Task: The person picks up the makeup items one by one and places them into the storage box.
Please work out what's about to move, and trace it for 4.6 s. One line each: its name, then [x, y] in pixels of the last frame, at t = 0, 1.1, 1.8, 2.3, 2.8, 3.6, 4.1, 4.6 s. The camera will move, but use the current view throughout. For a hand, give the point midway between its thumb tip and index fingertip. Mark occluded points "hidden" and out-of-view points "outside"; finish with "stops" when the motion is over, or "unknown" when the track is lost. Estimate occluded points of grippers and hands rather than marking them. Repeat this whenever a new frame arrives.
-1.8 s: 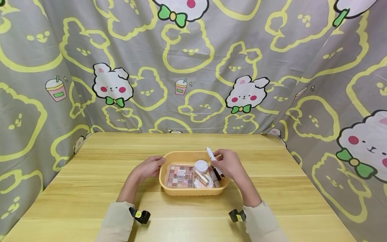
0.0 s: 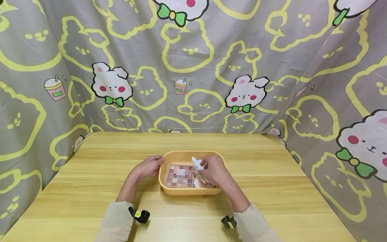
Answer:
white cosmetic tube: [199, 166] [194, 170] [193, 172] [194, 172] [194, 173] [193, 177] stops
right hand: [200, 171] [195, 177] [194, 178] [195, 178] [195, 179] [198, 180] [199, 182] [201, 182]

